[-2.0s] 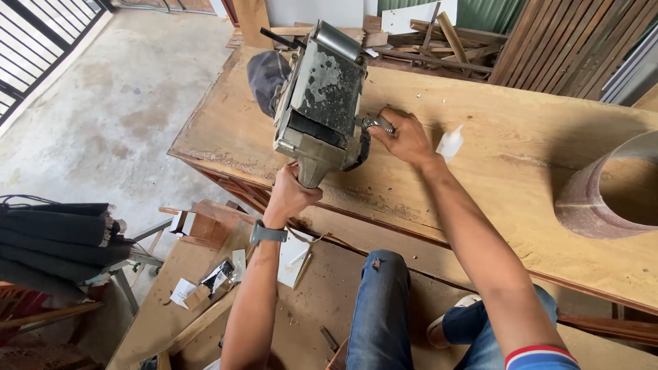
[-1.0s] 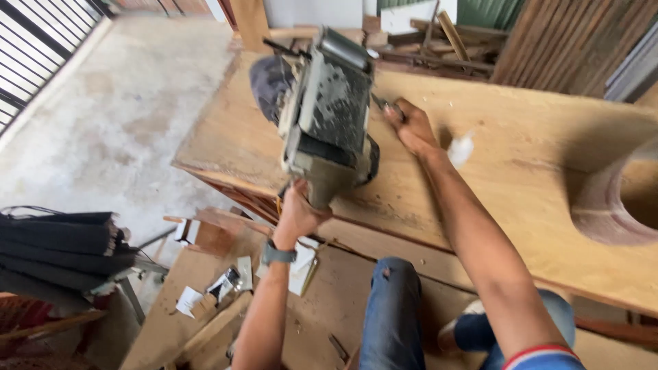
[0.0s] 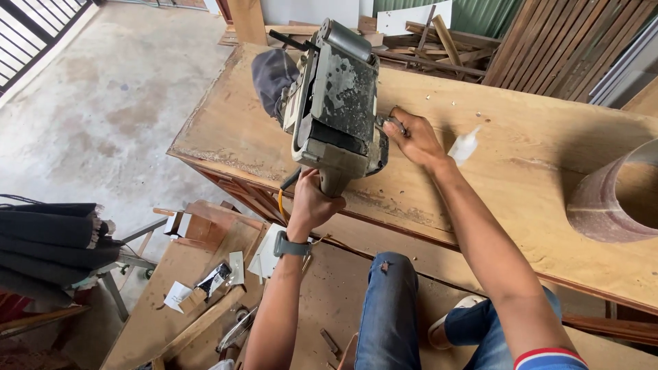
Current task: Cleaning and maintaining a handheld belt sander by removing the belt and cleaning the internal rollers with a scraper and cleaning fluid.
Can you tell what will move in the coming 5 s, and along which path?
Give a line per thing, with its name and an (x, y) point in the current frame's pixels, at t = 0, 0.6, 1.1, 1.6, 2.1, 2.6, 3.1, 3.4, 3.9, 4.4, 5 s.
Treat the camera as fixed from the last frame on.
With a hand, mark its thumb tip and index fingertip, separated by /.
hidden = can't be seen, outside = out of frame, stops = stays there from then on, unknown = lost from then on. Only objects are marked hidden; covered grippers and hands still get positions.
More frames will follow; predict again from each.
grey belt sander: (339, 103) (338, 101) (337, 105) (336, 105) (335, 105) (337, 102) (347, 104) stops
silver utility knife: (400, 126) (402, 123) (429, 191) (443, 199) stops
reddish sanding belt loop: (620, 195) (620, 195) (620, 195) (653, 183) outside outside outside outside outside outside outside
left hand: (337, 202)/(328, 199) (342, 198)/(338, 188) (344, 197)/(332, 184) (340, 186)/(324, 176) (350, 167)/(326, 167) (360, 172)/(332, 169) (381, 182)/(352, 174) (380, 185)/(353, 178) (379, 179)/(358, 189) (372, 175)/(358, 179) (374, 174)/(361, 174)
right hand: (384, 122)/(395, 133) (386, 123)/(396, 133) (409, 191)/(417, 170) (616, 231)/(653, 225) outside outside outside outside outside outside outside

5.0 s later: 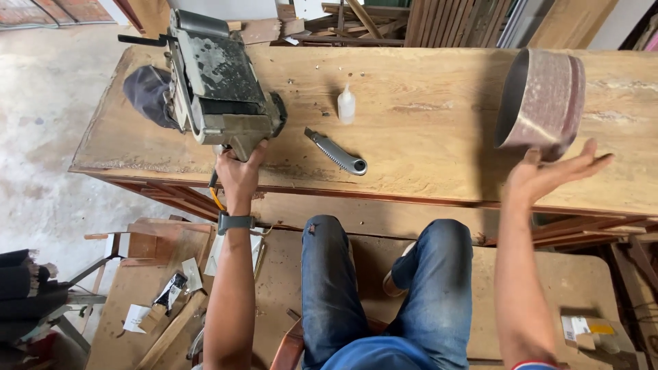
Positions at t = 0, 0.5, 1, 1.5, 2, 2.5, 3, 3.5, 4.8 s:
grey belt sander: (220, 82) (221, 81) (243, 89) (248, 95) (260, 112) (222, 117) (214, 121) (213, 116) (215, 115)
silver utility knife: (336, 152) (336, 152) (336, 152) (336, 152) (336, 152) (336, 152) (336, 152) (331, 142) (290, 132)
reddish sanding belt loop: (541, 103) (490, 128) stops
left hand: (262, 145)/(256, 148) (249, 152)/(257, 156) (150, 41)/(149, 34) (173, 46)/(190, 58) (198, 84)/(194, 65) (136, 81)/(142, 87) (272, 192)/(228, 173) (259, 189)/(245, 197) (262, 196)/(249, 205)
right hand: (534, 152)/(606, 153) (236, 159)/(258, 139) (273, 164)/(275, 154) (286, 176)/(292, 162) (301, 188)/(304, 171) (257, 196)/(257, 181) (245, 225)/(232, 201) (328, 160)/(344, 143) (276, 133)/(282, 130)

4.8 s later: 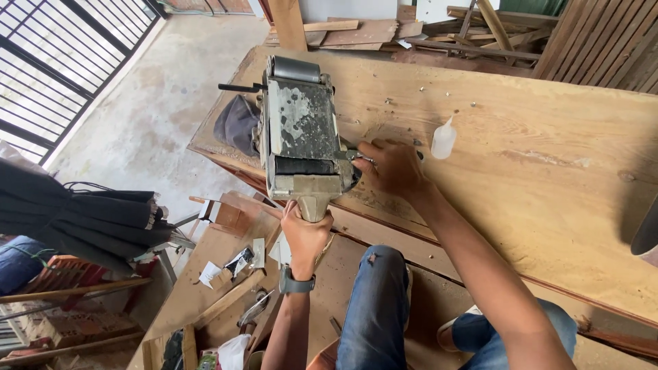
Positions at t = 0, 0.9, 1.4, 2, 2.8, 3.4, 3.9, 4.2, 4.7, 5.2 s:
silver utility knife: (370, 160) (368, 141) (365, 136) (356, 139) (344, 119) (339, 112) (341, 121) (336, 110) (333, 115) (340, 124)
right hand: (355, 159)/(363, 155) (351, 142)/(356, 142) (354, 132)/(361, 141) (349, 138)/(354, 138) (351, 115)/(354, 130) (342, 95)/(352, 124) (346, 110)/(353, 133) (344, 96)/(353, 124) (346, 100)/(354, 128) (347, 109)/(357, 135)

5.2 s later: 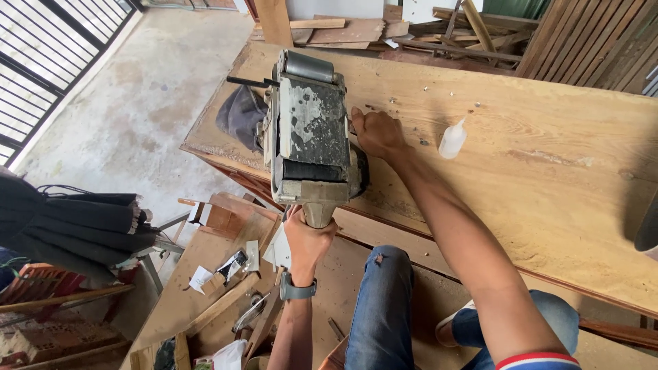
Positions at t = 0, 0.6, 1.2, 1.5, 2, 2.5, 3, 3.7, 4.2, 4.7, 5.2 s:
silver utility knife: (361, 124) (372, 134) (360, 153) (361, 138) (400, 137) (387, 154) stops
small white squeeze bottle: (452, 140) (452, 140) (452, 140) (452, 140) (452, 140) (452, 140) (452, 140) (452, 140) (447, 129) (400, 123) (397, 116)
left hand: (328, 221)/(319, 225) (327, 220)/(320, 223) (328, 219)/(321, 221) (331, 220)/(324, 221) (332, 221)/(325, 222) (331, 221)/(320, 222) (330, 222)/(322, 221) (290, 220)/(273, 217) (285, 219)/(274, 214) stops
right hand: (354, 108)/(362, 135) (372, 107)/(366, 119) (362, 141)/(355, 139) (360, 128)/(355, 132) (376, 124)/(379, 124) (353, 121)/(340, 109) (347, 117)/(344, 114) (412, 175)/(413, 162) (426, 138)/(454, 122) (385, 130)/(392, 109) (385, 122)/(389, 107)

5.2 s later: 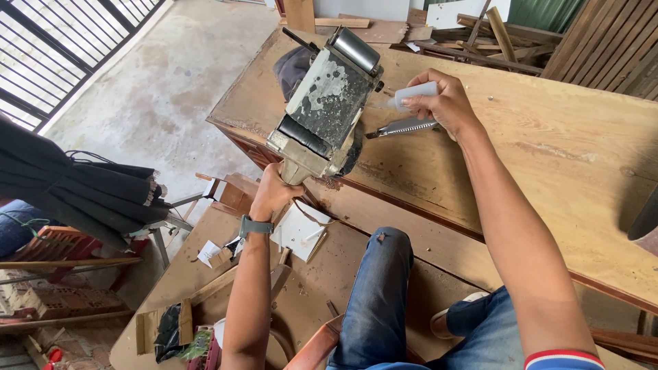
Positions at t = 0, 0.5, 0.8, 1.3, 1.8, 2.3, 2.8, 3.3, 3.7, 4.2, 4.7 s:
small white squeeze bottle: (414, 96) (399, 67) (396, 65) (385, 56) (376, 54) (378, 55) (382, 60) (414, 90) (395, 113) (378, 100) (377, 101)
right hand: (403, 101)/(408, 88) (388, 72)/(395, 65) (388, 71)/(395, 64) (373, 60)/(391, 56) (362, 58)/(381, 57) (362, 59)/(377, 56) (365, 61)/(394, 32) (407, 88)/(413, 87) (384, 119)/(389, 106) (369, 112)/(382, 96) (368, 111)/(388, 88)

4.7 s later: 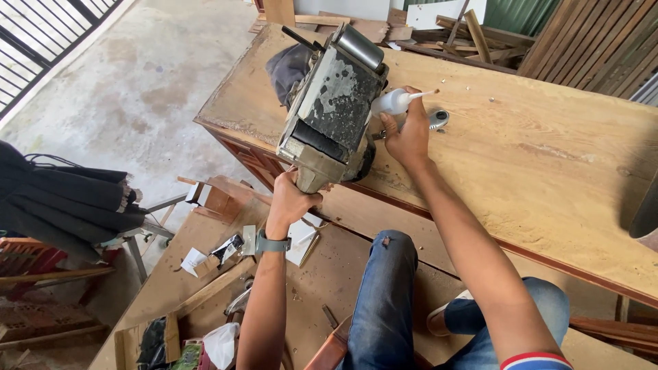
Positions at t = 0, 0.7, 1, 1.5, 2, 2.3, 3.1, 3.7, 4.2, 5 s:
left hand: (318, 200)/(312, 194) (316, 197)/(308, 194) (317, 199)/(308, 196) (318, 199)/(307, 196) (316, 199)/(304, 196) (315, 199)/(304, 197) (315, 198)/(302, 196) (304, 198)/(292, 195) (306, 198)/(293, 194) (307, 197)/(296, 191)

